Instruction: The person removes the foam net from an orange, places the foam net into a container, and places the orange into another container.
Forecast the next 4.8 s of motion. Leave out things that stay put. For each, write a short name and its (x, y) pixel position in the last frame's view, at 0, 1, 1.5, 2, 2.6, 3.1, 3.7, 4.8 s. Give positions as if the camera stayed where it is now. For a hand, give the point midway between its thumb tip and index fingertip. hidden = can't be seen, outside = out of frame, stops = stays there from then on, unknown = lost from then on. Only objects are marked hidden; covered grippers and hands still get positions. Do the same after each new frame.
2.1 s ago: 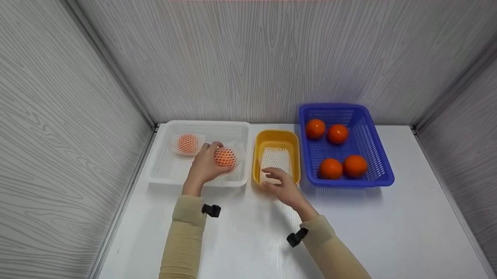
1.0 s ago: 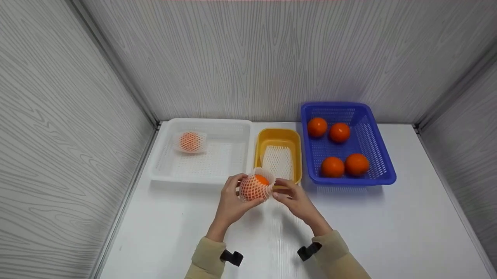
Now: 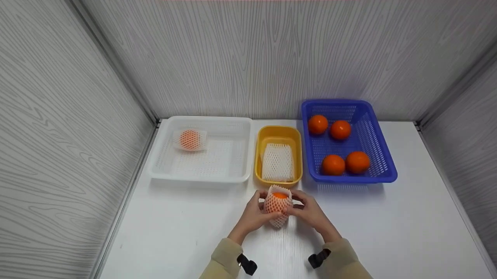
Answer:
orange: (278, 205) (279, 214) (280, 215) (280, 215) (280, 215) (280, 216) (281, 213) (283, 214)

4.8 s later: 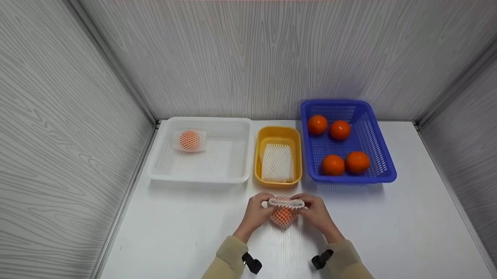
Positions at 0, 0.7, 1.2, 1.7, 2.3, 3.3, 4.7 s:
white foam net: (283, 211) (285, 209) (285, 209) (285, 207) (280, 190) (279, 158) (277, 161)
left hand: (273, 199) (273, 202) (277, 197) (276, 201) (271, 185) (269, 148) (279, 170)
right hand: (288, 200) (285, 199) (286, 198) (284, 197) (282, 208) stops

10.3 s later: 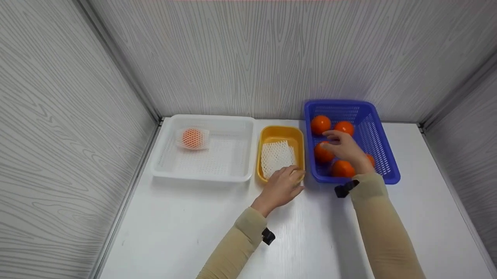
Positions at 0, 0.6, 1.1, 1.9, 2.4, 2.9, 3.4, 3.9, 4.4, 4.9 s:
orange: (192, 138) (192, 138) (192, 138) (192, 138) (192, 138) (192, 138) (195, 139) (196, 141) (197, 144) (196, 153)
white foam net: (193, 138) (193, 138) (193, 138) (193, 138) (193, 138) (193, 138) (198, 139) (199, 141) (200, 145) (199, 153)
left hand: (301, 176) (269, 168) (240, 158) (212, 147) (208, 146) (205, 143) (201, 137) (201, 138) (200, 139) (193, 148)
right hand: (318, 136) (301, 147) (278, 161) (255, 173) (244, 172) stops

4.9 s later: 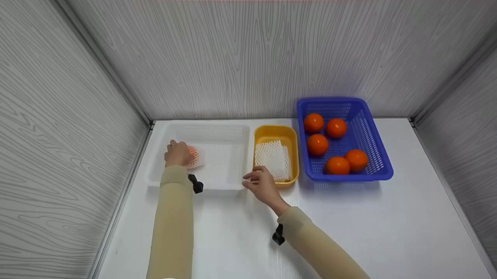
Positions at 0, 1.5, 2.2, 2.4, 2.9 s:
orange: (189, 156) (190, 161) (191, 164) (191, 160) (197, 150)
white foam net: (192, 157) (193, 161) (194, 165) (194, 161) (201, 149)
left hand: (186, 151) (188, 154) (192, 156) (192, 152) (199, 143)

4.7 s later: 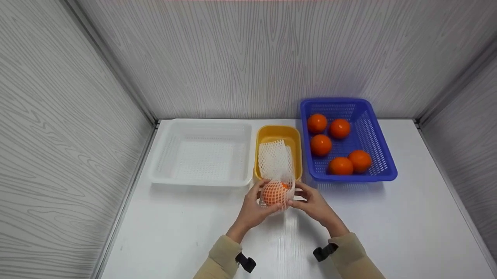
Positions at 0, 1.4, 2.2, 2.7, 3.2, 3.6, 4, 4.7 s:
orange: (276, 194) (281, 211) (282, 218) (284, 217) (285, 214) stops
white foam net: (278, 193) (281, 211) (282, 214) (284, 213) (285, 211) (287, 207) (287, 203) (284, 196)
left hand: (274, 188) (277, 205) (275, 199) (278, 203) (275, 199) (280, 198) (278, 198) (276, 195)
right hand: (284, 187) (281, 202) (281, 204) (286, 200) (285, 199) (290, 197) stops

